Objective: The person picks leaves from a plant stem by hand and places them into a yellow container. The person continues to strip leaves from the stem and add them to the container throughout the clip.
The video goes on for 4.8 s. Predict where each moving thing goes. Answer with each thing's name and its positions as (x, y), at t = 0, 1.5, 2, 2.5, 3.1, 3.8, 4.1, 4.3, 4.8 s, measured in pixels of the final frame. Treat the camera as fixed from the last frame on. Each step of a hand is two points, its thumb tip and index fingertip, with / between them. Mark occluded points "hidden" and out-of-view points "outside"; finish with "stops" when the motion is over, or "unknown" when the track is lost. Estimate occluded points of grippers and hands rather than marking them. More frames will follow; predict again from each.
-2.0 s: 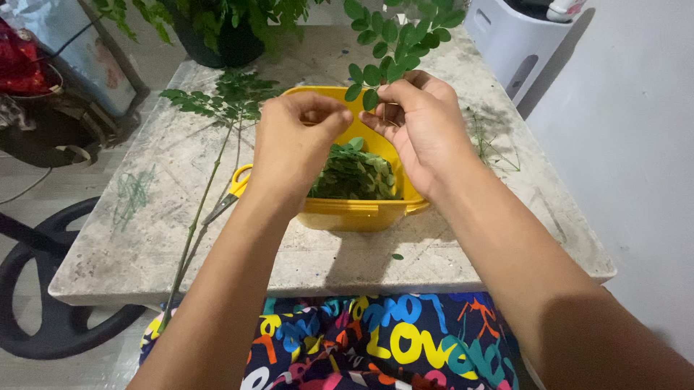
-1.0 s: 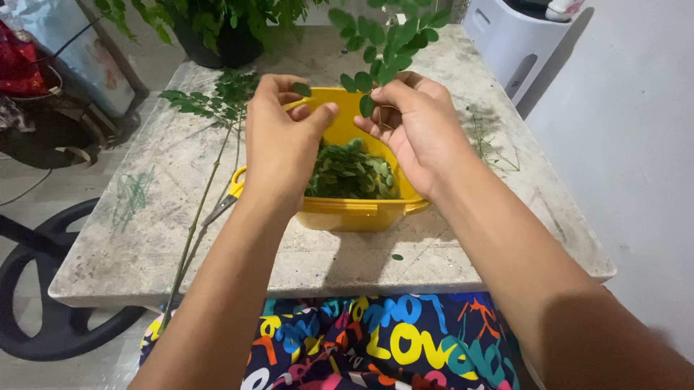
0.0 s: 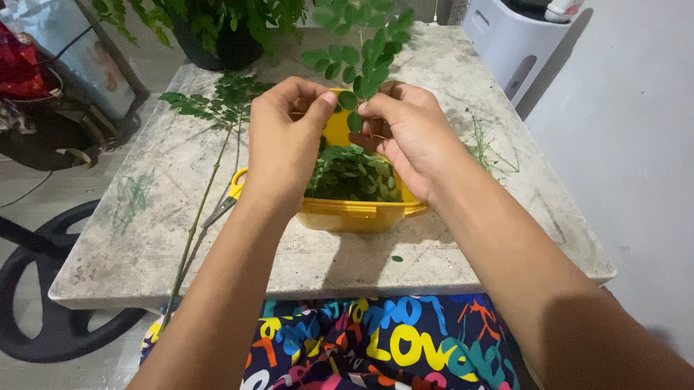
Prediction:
leafy moringa sprig: (363, 56) (391, 50) (386, 50) (385, 46) (286, 72) (300, 140) (307, 149) (327, 156) (346, 167)
left hand: (332, 92)/(335, 100) (314, 89)/(331, 124) (339, 104)/(338, 114) (325, 98)/(297, 78) (325, 87)/(311, 86) (282, 61)/(313, 89) (284, 68)/(289, 74) (286, 63)/(305, 87) (295, 88)/(302, 84)
right hand: (362, 102)/(362, 102) (364, 100)/(368, 95) (363, 102)/(362, 100) (371, 91)/(373, 93) (363, 96)/(368, 106) (357, 102)/(366, 109) (362, 108)/(369, 114) (365, 101)/(372, 109) (373, 103)/(380, 111)

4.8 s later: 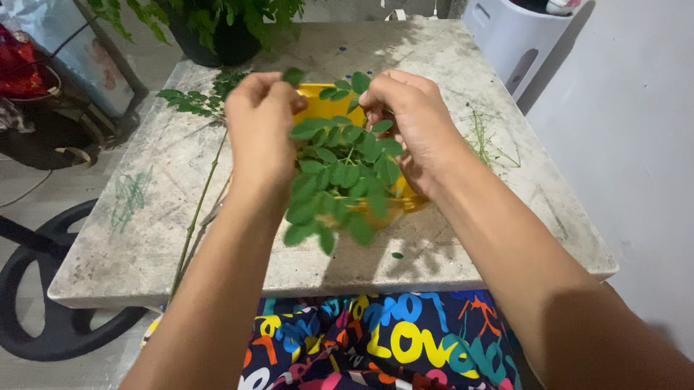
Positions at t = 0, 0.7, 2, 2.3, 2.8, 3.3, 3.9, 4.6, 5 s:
leafy moringa sprig: (342, 163) (342, 164) (345, 168) (327, 156) (379, 168) (376, 179) stops
left hand: (289, 83)/(296, 79) (308, 84)/(318, 96) (327, 94)/(334, 108) (322, 86)/(325, 104) (285, 77)/(292, 83) (298, 89)/(314, 93) (283, 77)/(299, 89) (318, 96)/(322, 107) (303, 76)/(318, 100)
right hand: (368, 97)/(376, 106) (368, 100)/(374, 108) (367, 105)/(373, 113) (361, 93)/(365, 90) (377, 80)/(389, 62) (353, 104)/(369, 84) (357, 101)/(372, 82) (348, 102)/(345, 88) (350, 96)/(349, 79)

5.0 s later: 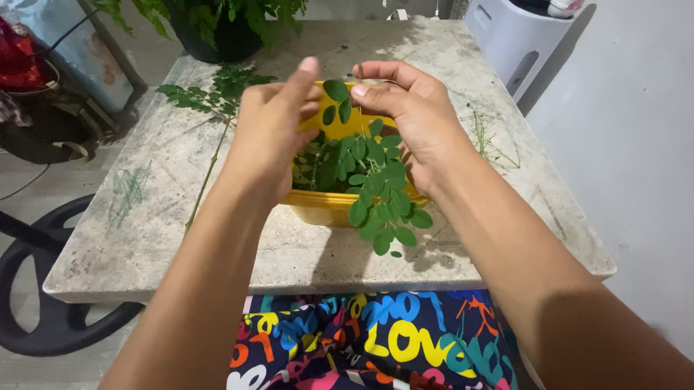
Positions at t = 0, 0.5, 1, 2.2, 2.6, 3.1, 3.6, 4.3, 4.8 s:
leafy moringa sprig: (376, 175) (375, 180) (371, 173) (361, 174) (358, 174) (347, 175) (332, 178) (330, 140) (344, 137)
left hand: (307, 70)/(321, 95) (292, 81)/(298, 91) (322, 99)/(312, 107) (323, 95)/(327, 108) (308, 92)/(311, 109) (338, 99)/(339, 110) (332, 103)/(330, 110) (303, 73)/(322, 106) (306, 84)/(316, 93)
right hand: (354, 91)/(354, 74) (356, 96)/(357, 76) (364, 78)/(365, 66) (363, 81)/(369, 68) (373, 77)/(380, 65) (356, 87)/(367, 87) (350, 94)/(362, 90) (388, 69)/(390, 67) (356, 92)/(359, 84)

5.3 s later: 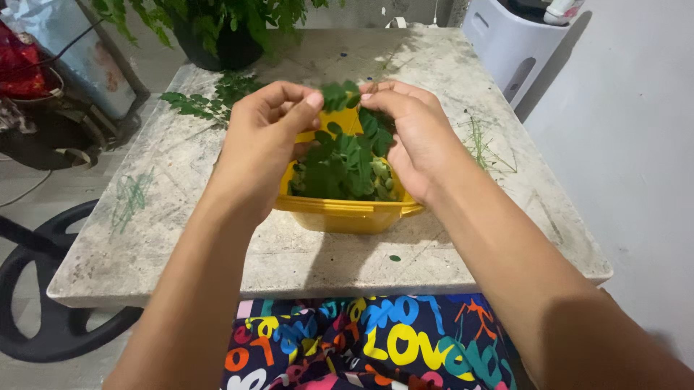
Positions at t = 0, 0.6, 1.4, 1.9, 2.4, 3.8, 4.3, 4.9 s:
left hand: (319, 96)/(321, 104) (302, 97)/(311, 105) (308, 102)/(316, 114) (318, 128)/(312, 130) (317, 105)/(319, 117) (328, 115)/(327, 123) (324, 120)/(312, 117) (319, 113)/(322, 120)
right hand: (368, 96)/(358, 92) (377, 90)/(369, 100) (365, 100)/(360, 106) (378, 91)/(368, 97) (359, 104)/(353, 111) (367, 96)/(362, 97) (373, 89)/(366, 98) (357, 99)/(354, 109)

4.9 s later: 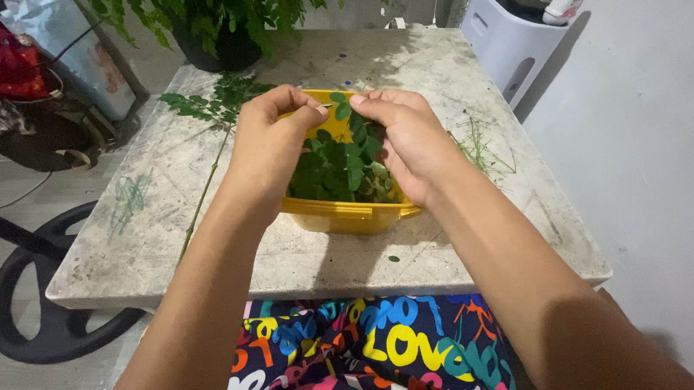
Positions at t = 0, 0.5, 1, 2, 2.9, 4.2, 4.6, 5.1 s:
leafy moringa sprig: (349, 149) (351, 149) (348, 161) (356, 156) (343, 154) (361, 110) (353, 90) (354, 91)
left hand: (319, 113)/(321, 120) (313, 119)/(318, 130) (311, 103)/(320, 116) (300, 101)/(304, 98) (334, 109)/(341, 119) (313, 93)/(329, 109) (340, 114)/(342, 125) (329, 110)/(333, 120)
right hand: (356, 99)/(354, 109) (361, 98)/(357, 103) (342, 119)/(338, 126) (359, 99)/(355, 111) (355, 90)/(339, 100) (382, 66)/(370, 74) (368, 62)/(361, 74) (343, 66)/(343, 69)

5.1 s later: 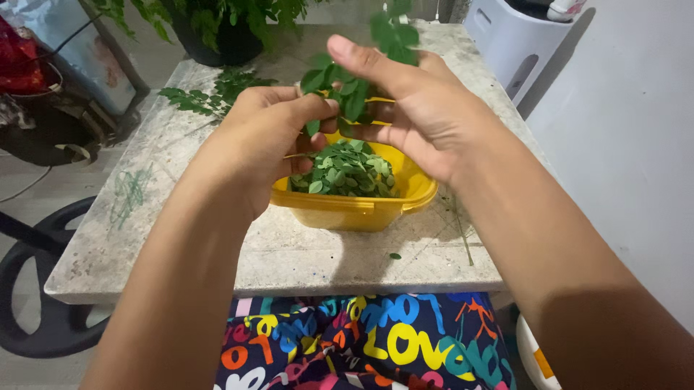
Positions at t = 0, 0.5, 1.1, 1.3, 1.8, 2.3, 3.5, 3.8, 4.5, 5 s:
leafy moringa sprig: (358, 82) (377, 61) (388, 67) (377, 67) (369, 71) (364, 71) (371, 84) (360, 87) (364, 103) (356, 118)
left hand: (331, 101)/(336, 113) (341, 92)/(345, 113) (303, 88)/(313, 106) (311, 103)/(307, 105) (308, 84)/(316, 92) (310, 85)/(316, 113) (311, 99)/(318, 88) (313, 86)/(314, 97) (314, 107)/(316, 120) (318, 118)/(321, 126)
right hand: (347, 55)/(346, 60) (371, 37)/(375, 34) (384, 49)/(389, 41) (375, 54)/(385, 43) (361, 56)/(368, 51) (351, 59)/(362, 52) (360, 73)/(372, 67) (340, 81)/(343, 78) (367, 75)/(360, 86) (358, 89)/(362, 86)

